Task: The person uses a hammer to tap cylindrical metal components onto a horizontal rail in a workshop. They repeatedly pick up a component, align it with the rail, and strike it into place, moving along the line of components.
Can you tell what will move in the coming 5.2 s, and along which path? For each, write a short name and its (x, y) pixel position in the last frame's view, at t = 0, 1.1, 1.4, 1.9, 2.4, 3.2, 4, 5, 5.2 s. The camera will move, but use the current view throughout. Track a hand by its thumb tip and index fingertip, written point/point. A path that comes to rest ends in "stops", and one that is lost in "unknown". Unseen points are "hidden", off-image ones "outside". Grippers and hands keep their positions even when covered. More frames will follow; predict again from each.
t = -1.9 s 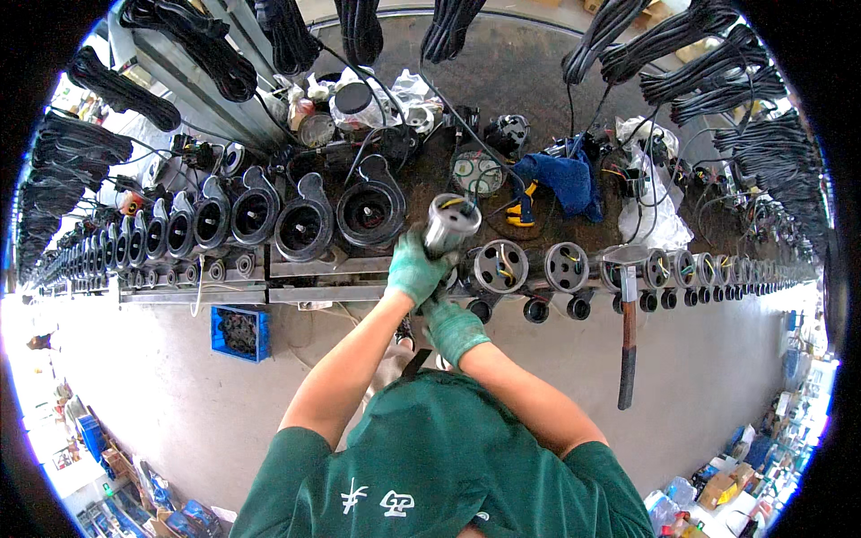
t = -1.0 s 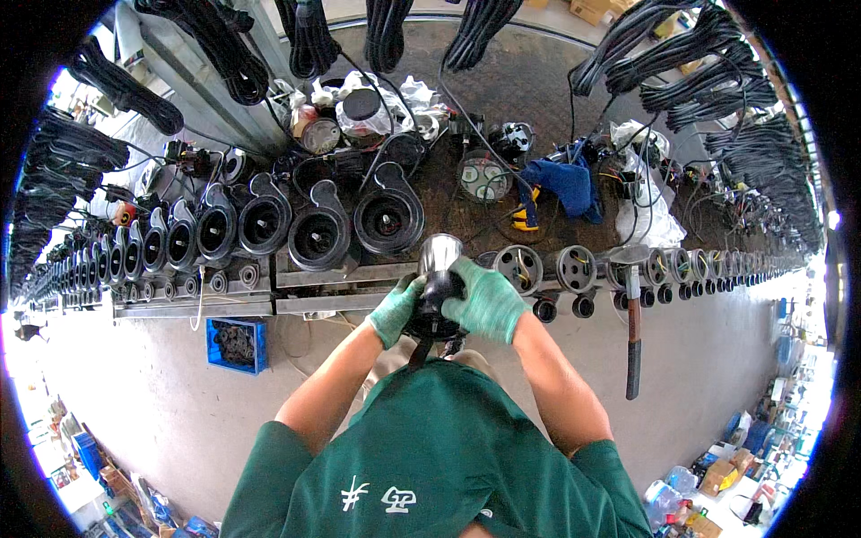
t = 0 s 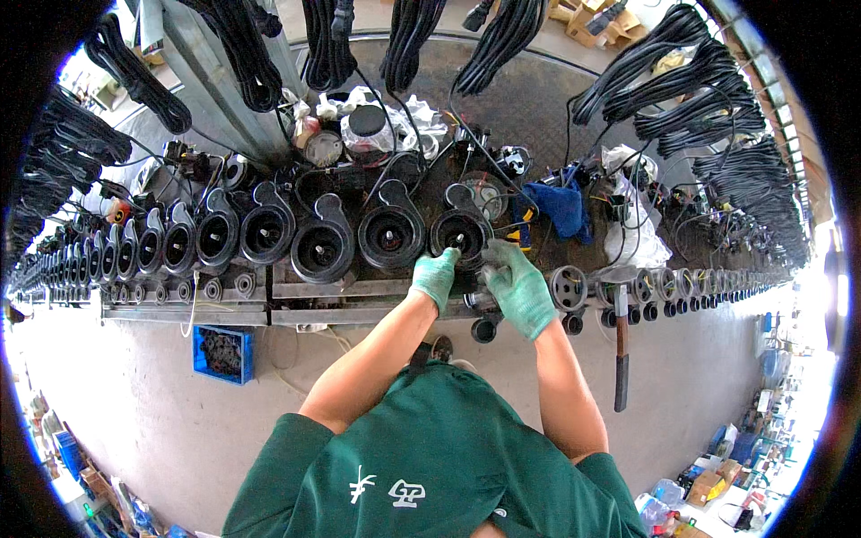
hammer with brown and black handle: (622, 330) (614, 314) (618, 331) (570, 325) (580, 322) (570, 321) (620, 318) (647, 327) (647, 327)
steel cylinder pump with black base: (492, 293) (492, 293) (518, 294) (509, 292) (507, 290) (507, 293) (506, 294) (508, 250) (510, 244)
left hand: (456, 245)/(457, 251) (506, 293)/(518, 272) (498, 298)/(497, 291) (509, 319)/(500, 320) (508, 327)/(503, 323) (502, 326)/(503, 322) (497, 333)/(485, 306) (509, 262)/(481, 238) (512, 256)/(482, 232)
right hand: (488, 274)/(490, 244) (607, 332)/(618, 319) (605, 334)/(603, 335) (560, 342)/(568, 329) (561, 337)/(572, 325) (559, 327)/(569, 318) (606, 325)/(617, 322) (490, 319)/(485, 302) (502, 311)/(495, 298)

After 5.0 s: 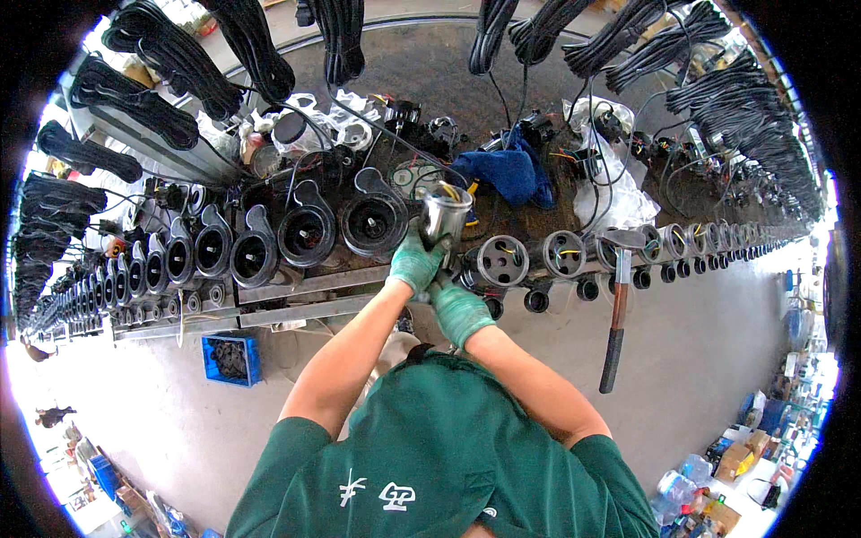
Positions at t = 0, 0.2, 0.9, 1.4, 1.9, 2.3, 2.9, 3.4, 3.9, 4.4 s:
hammer with brown and black handle: (619, 303) (619, 303) (619, 303) (619, 303) (619, 303) (619, 303) (619, 303) (627, 304) (577, 330) (563, 314)
steel cylinder pump with black base: (440, 229) (443, 221) (424, 293) (441, 250) (446, 215) (450, 213) (433, 204) (441, 207) stops
left hand: (450, 241)/(421, 220) (452, 233)/(424, 213) (413, 278)/(422, 279) (445, 262)/(432, 239) (449, 223)/(452, 221) (452, 224)/(451, 220) (425, 216)/(425, 213) (501, 281)/(488, 234) (497, 242)/(502, 228) (509, 291)/(493, 228)
right hand: (436, 304)/(430, 286) (447, 293)/(440, 280) (438, 275)/(438, 250) (450, 216)/(457, 192) (502, 261)/(507, 228) (566, 298)/(568, 270) (617, 292)/(627, 279) (611, 313)/(614, 300) (569, 341)/(564, 326) (553, 322)/(556, 313)

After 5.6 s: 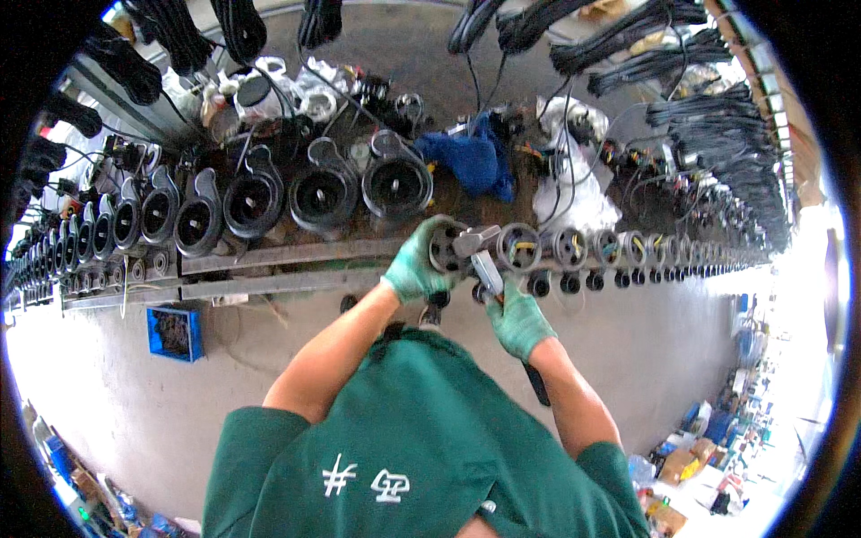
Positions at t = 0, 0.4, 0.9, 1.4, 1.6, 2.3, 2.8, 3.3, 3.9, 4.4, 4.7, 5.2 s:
hammer with brown and black handle: (498, 296) (490, 299) (490, 297) (603, 291) (619, 284) (618, 292) stops
steel cylinder pump with black base: (449, 250) (449, 251) (446, 249) (450, 252) (448, 250) (453, 208) (450, 197) (444, 257) (452, 226) (462, 184) (462, 201) (462, 188)
left hand: (464, 279)/(453, 222) (463, 285)/(451, 228) (462, 281)/(448, 218) (452, 278)/(437, 221) (442, 278)/(416, 213) (460, 222)/(435, 190) (461, 211)/(425, 175) (434, 246)/(436, 241) (453, 240)/(441, 217) (464, 199)/(462, 193) (462, 214)/(456, 204) (464, 200)/(456, 190)
right hand: (490, 293)/(502, 286) (484, 305)/(497, 297) (478, 299)/(493, 290) (592, 295)/(601, 288) (608, 281)/(618, 281) (509, 301)/(503, 275) (447, 270)/(441, 238) (453, 256)/(447, 223) (470, 191)/(467, 168) (512, 227)/(514, 201) (547, 252)/(550, 227) (573, 277)/(578, 255)

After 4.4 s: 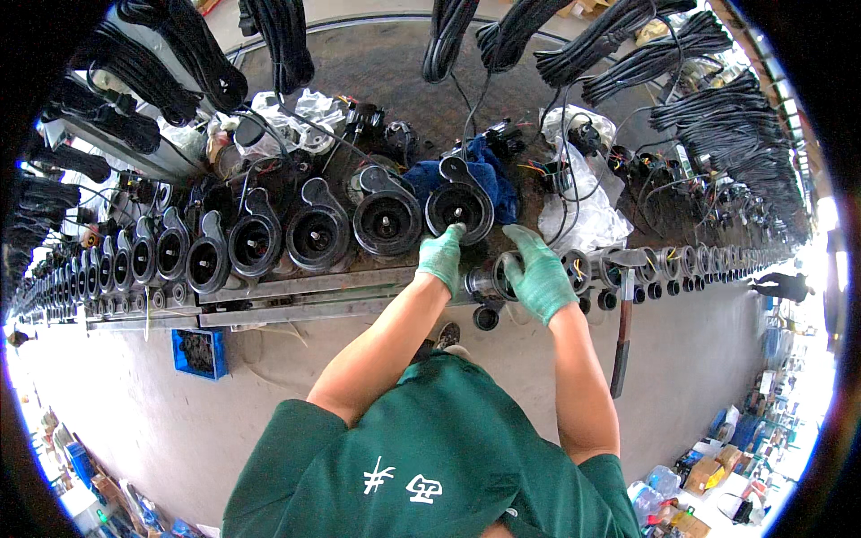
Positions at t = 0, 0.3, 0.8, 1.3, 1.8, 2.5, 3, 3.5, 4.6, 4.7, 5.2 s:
hammer with brown and black handle: (626, 315) (626, 315) (626, 315) (626, 315) (630, 315) (578, 333) (568, 323) (570, 318) (552, 320) (552, 316) (653, 309)
steel cylinder pump with black base: (459, 213) (458, 231) (458, 217) stops
left hand: (463, 226)/(463, 219) (461, 242)/(456, 231) (462, 229)/(455, 217) (458, 275)/(448, 252) (503, 270)/(498, 244) (498, 257)/(493, 248) (498, 261)/(502, 243) (501, 259)/(506, 242) (499, 262)/(506, 243) (500, 261)/(506, 243) (490, 260)/(494, 241)
right hand: (509, 256)/(511, 228) (547, 280)/(550, 252) (576, 303)/(582, 280) (624, 327)/(645, 312) (614, 310)/(615, 306) (559, 337)/(569, 322) (554, 325)/(567, 312) (556, 322)/(571, 310) (547, 322)/(558, 311) (543, 320)/(555, 311) (637, 311)/(645, 307)

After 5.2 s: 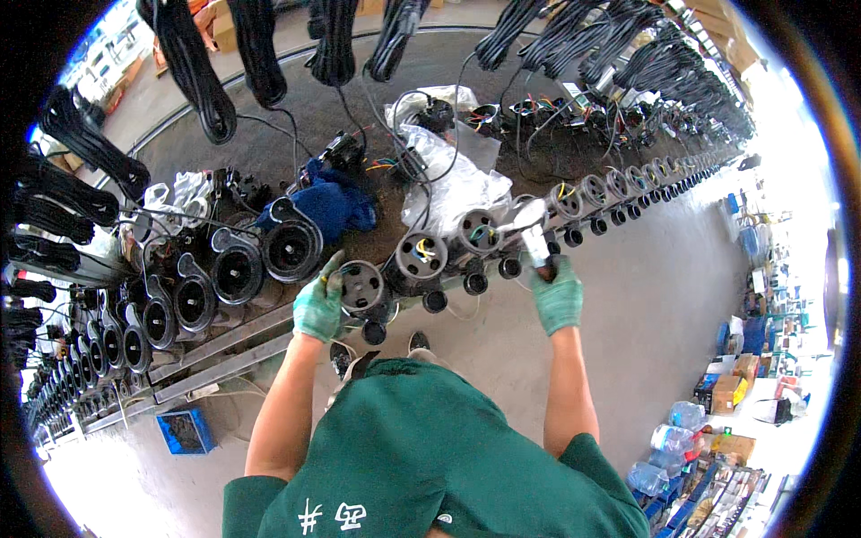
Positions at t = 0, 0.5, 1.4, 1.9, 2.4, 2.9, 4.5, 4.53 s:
hammer with brown and black handle: (542, 261) (578, 236) (579, 244) stops
steel cylinder pump with black base: (361, 289) (349, 295) (351, 237) (346, 271) (353, 226) stops
white translucent plastic bag: (452, 182) (452, 182) (452, 182) (452, 182) (452, 182) (452, 182) (412, 137) (413, 136)
left hand: (339, 275)/(342, 255) (322, 283)/(320, 276) (366, 239)/(333, 235) (347, 268)/(349, 264) (364, 247)/(350, 244) (361, 242)/(358, 237) (368, 402)/(362, 399) (369, 398)/(362, 395)
right hand: (534, 269)/(545, 261) (567, 240)/(575, 230) (376, 308)/(365, 297) (368, 291)/(363, 273) (356, 193)/(372, 187) (355, 200)/(369, 185) (407, 115)/(412, 105) (406, 116)/(410, 107)

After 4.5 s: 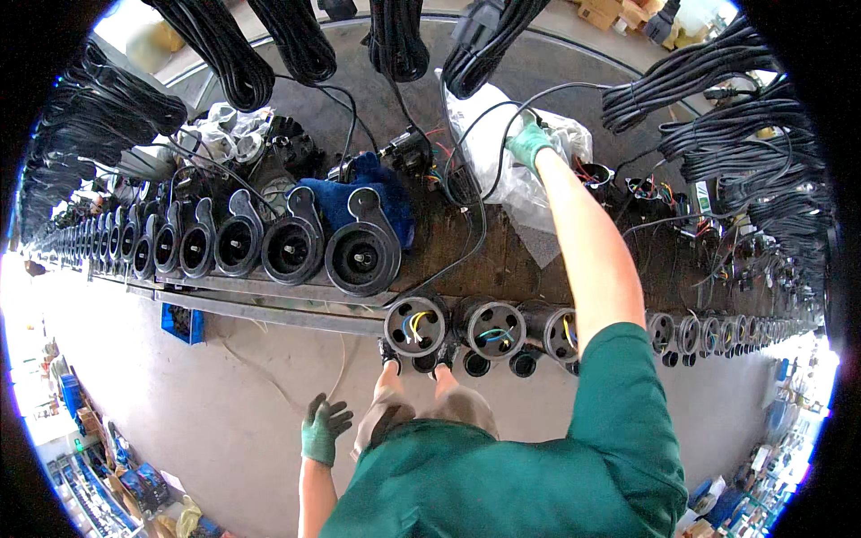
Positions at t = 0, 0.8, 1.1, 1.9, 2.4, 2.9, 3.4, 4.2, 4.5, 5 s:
hammer with brown and black handle: (602, 395) (602, 395) (605, 393) (434, 395) (438, 388) (443, 381) (446, 383) (647, 376) (646, 376) (641, 386)
steel cylinder pump with black base: (414, 328) (414, 328) (422, 321) (418, 322) (421, 322) (423, 316) (422, 323) (414, 324) (416, 317) (450, 288)
left hand: (324, 404)/(324, 394) (411, 331)/(437, 300) (417, 312)/(441, 298) (436, 292)/(447, 279) (440, 293)/(448, 282) (437, 283)/(448, 269) (438, 294)/(442, 282) (388, 335)/(378, 293) (410, 351)/(389, 299) (455, 317)/(432, 259)
right hand: (509, 133)/(519, 125) (601, 409)/(635, 399) (594, 382)/(614, 372) (465, 390)/(485, 376) (461, 387)/(480, 379) (461, 376)/(483, 366) (463, 383)/(485, 369) (636, 372)/(647, 373) (646, 370)/(658, 364) (423, 361)/(425, 346)

